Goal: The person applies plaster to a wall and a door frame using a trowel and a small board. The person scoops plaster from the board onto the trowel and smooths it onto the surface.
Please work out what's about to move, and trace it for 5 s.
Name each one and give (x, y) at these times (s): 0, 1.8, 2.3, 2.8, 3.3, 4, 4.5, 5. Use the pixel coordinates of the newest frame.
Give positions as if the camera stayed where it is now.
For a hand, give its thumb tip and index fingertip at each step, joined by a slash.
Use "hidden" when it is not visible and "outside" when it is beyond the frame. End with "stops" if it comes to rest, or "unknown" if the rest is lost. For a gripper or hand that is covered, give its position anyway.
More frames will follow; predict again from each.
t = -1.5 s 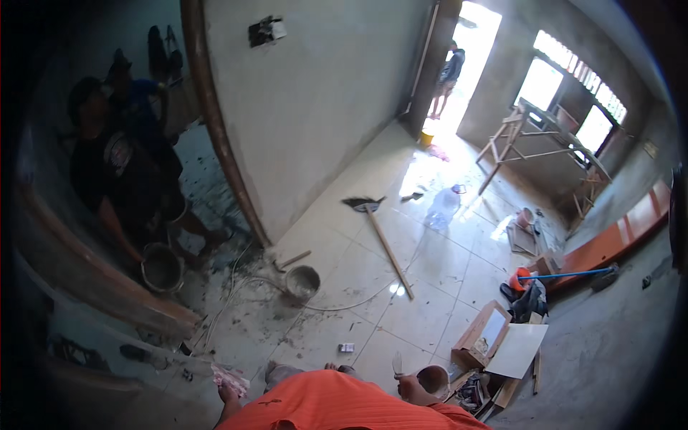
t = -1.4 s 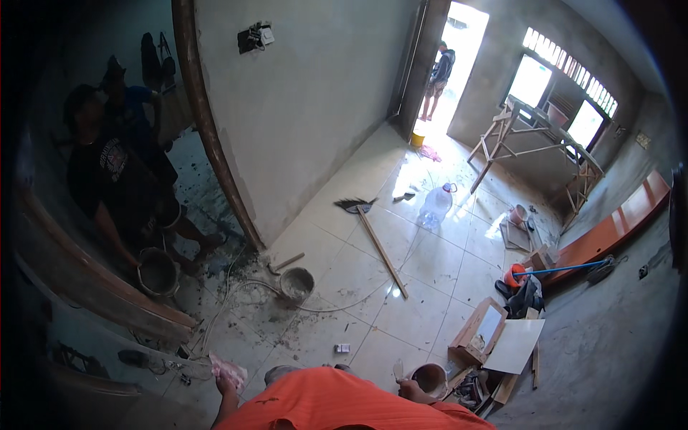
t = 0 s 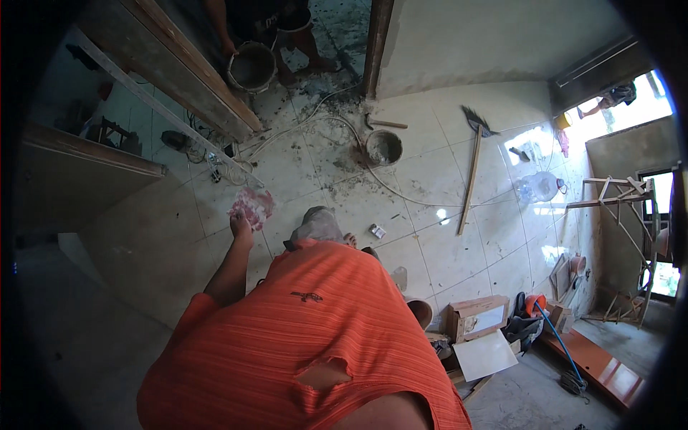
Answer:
red plaster-smeared board: (253, 207) (280, 231) (288, 207) (311, 179) (376, 81) (331, 43) (308, 55) (362, 23)
metal trowel with wooden handle: (399, 279) (379, 145) (381, 148) (388, 148) (412, 107) (445, 86) (431, 62) (433, 42)
left hand: (240, 206)/(240, 207) (268, 224)/(264, 232) (279, 198)/(273, 207) (301, 181)/(293, 172) (361, 66)/(365, 68) (311, 36)/(321, 33) (286, 52)/(295, 51) (348, 12)/(351, 9)
right hand: (386, 287)/(389, 288) (376, 150)/(379, 156) (382, 151)/(384, 159) (395, 158)/(392, 167) (410, 121)/(415, 114) (427, 118)/(429, 115) (424, 101)/(422, 96) (468, 73)/(471, 58)

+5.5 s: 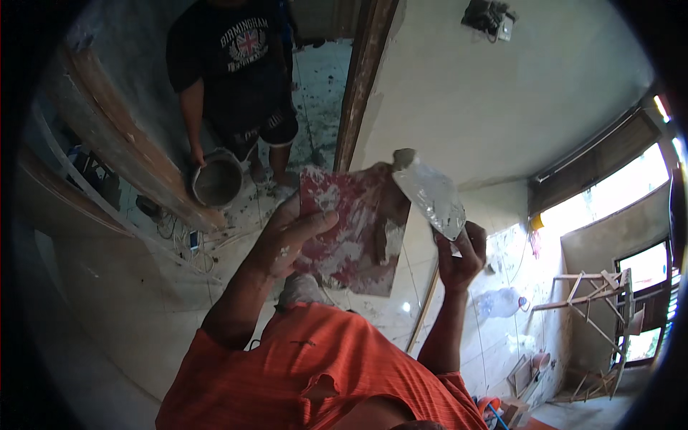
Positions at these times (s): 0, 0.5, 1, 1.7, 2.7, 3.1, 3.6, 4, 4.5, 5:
red plaster-smeared board: (351, 228) (334, 169) (325, 145) (333, 148) (333, 158) (332, 161) (333, 156) (331, 158) (336, 152) (378, 130)
metal trowel with wooden handle: (432, 199) (433, 136) (409, 130) (379, 100) (386, 86) (379, 132) (379, 101) (376, 105) (394, 115) (406, 103)
left hand: (328, 220)/(337, 190) (317, 157)/(324, 142) (308, 139)/(310, 134) (320, 151)/(308, 147) (317, 163)/(309, 158) (318, 167)/(308, 163) (322, 162)/(310, 159) (317, 165)/(310, 161) (324, 156)/(315, 155) (372, 134)/(359, 122)
right hand: (441, 233)/(450, 226) (413, 174)/(411, 173) (415, 155)/(420, 146) (410, 119)/(408, 108) (422, 102)/(419, 102) (408, 137)/(408, 131) (411, 116)/(409, 109) (409, 121)/(408, 112) (424, 129)/(422, 116) (425, 122)/(426, 113)

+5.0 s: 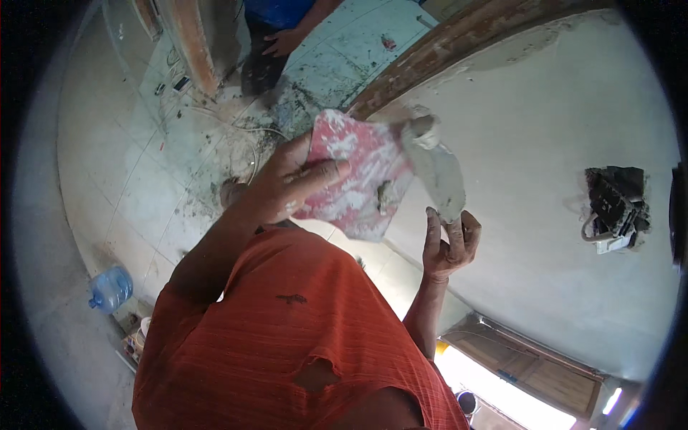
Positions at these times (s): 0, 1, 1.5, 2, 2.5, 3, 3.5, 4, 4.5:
red plaster-smeared board: (357, 175) (334, 156) (332, 157) (335, 155) (335, 154) (328, 146) (329, 146) (322, 142) (317, 140)
metal trowel with wooden handle: (439, 174) (456, 127) (451, 141) (435, 151) (539, 128) (488, 187) (532, 210) (443, 161) (380, 176)
left hand: (340, 173)/(349, 141) (314, 143)/(319, 138) (313, 147)/(310, 138) (318, 146)/(318, 131) (315, 143)/(316, 133) (310, 135)/(320, 120) (313, 134)/(326, 123) (305, 132)/(317, 112) (301, 132)/(311, 111)
right hand: (431, 214)/(443, 208) (465, 191)/(466, 184) (461, 201)/(459, 192) (446, 203)/(457, 193) (525, 203)/(538, 193) (455, 223)/(445, 208) (501, 254)/(496, 237) (444, 210)/(452, 205) (389, 209)/(394, 205)

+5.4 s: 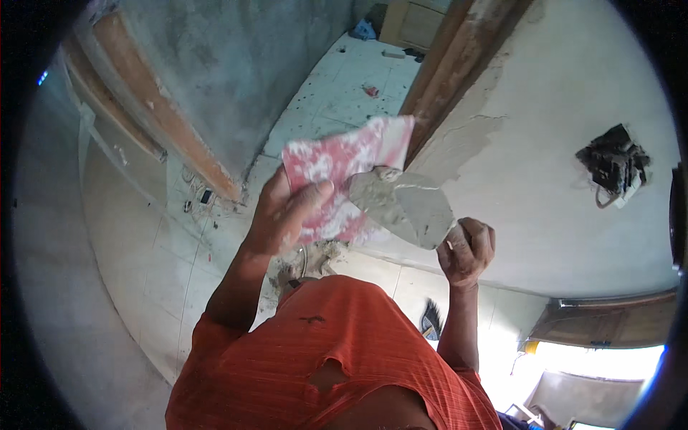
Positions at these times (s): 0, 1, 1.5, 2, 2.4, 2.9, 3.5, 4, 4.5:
red plaster-smeared board: (342, 177) (341, 187) (335, 190) (332, 190) (332, 191) (352, 206) (341, 153) (391, 192) (360, 192)
metal trowel with wooden handle: (406, 207) (571, 135) (485, 118) (481, 127) (450, 163) (391, 194) (424, 212) (493, 160) (530, 84)
left hand: (318, 185)/(325, 154) (320, 186)/(321, 161) (317, 186)/(315, 160) (314, 190)/(310, 160) (312, 189)/(310, 163) (343, 176)/(362, 165) (324, 147)/(322, 129) (367, 203)/(378, 172) (341, 198)/(341, 171)
right hand: (438, 236)/(448, 224) (544, 193)/(541, 177) (517, 183)/(521, 171) (507, 198)/(513, 182) (479, 210)/(484, 200) (443, 223)/(424, 229) (445, 245)/(451, 235) (490, 198)/(503, 182) (539, 158)/(535, 144)

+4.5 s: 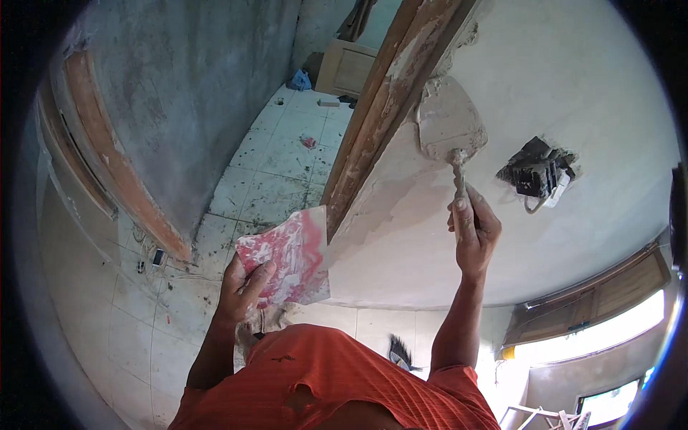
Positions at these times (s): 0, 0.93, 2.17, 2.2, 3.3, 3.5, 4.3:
red plaster-smeared board: (286, 259) (282, 255) (284, 292) (283, 292) (324, 278) (309, 274) (295, 265)
metal trowel with wooden handle: (450, 124) (394, 201) (324, 273) (323, 274) (455, 206) (508, 122) (470, 113)
left hand: (269, 267)/(266, 241) (266, 260)/(263, 234) (269, 265)/(281, 250) (270, 266)/(284, 252) (299, 296)/(304, 252) (291, 283)/(296, 252) (276, 268)/(273, 243)
right hand: (463, 200)/(459, 184) (436, 254)/(438, 238) (379, 293)/(363, 301) (377, 293)/(360, 303) (452, 247)/(464, 230) (496, 214)/(494, 191) (512, 193)/(501, 185)

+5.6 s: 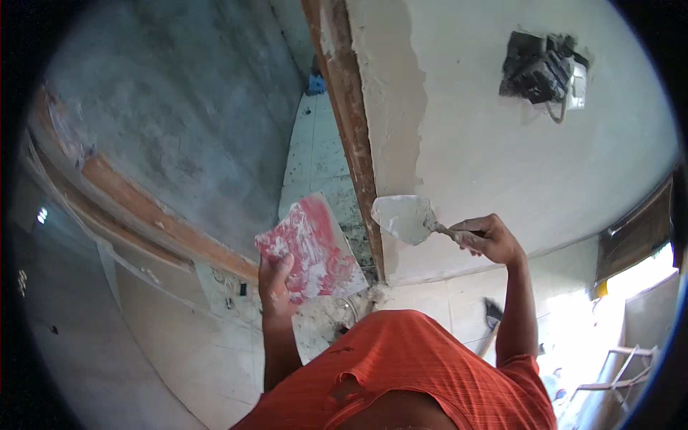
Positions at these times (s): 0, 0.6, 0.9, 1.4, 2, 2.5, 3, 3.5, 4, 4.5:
red plaster-smeared board: (311, 252) (314, 250) (330, 240) (349, 253) (345, 250) (343, 250) (357, 268) (325, 233) (359, 257) (354, 253)
metal trowel with wooden handle: (407, 218) (430, 239) (420, 237) (476, 38) outside (425, 114) (383, 249) (431, 258) (499, 101) outside
left hand: (290, 257)/(284, 231) (297, 252)/(297, 231) (323, 266)/(310, 239) (333, 269)/(323, 241) (328, 259)/(321, 235) (327, 261)/(316, 236) (338, 248)/(345, 229) (306, 240)/(299, 218) (342, 270)/(340, 243) (339, 262)/(332, 238)
right hand: (458, 234)/(453, 237) (464, 271)/(463, 259) (455, 250)/(453, 242) (509, 143)/(511, 116) (566, 78)/(548, 69) (495, 160)/(494, 151) (453, 252)/(441, 260) (466, 276)/(468, 267) (492, 183)/(504, 163) (521, 67)/(500, 66)

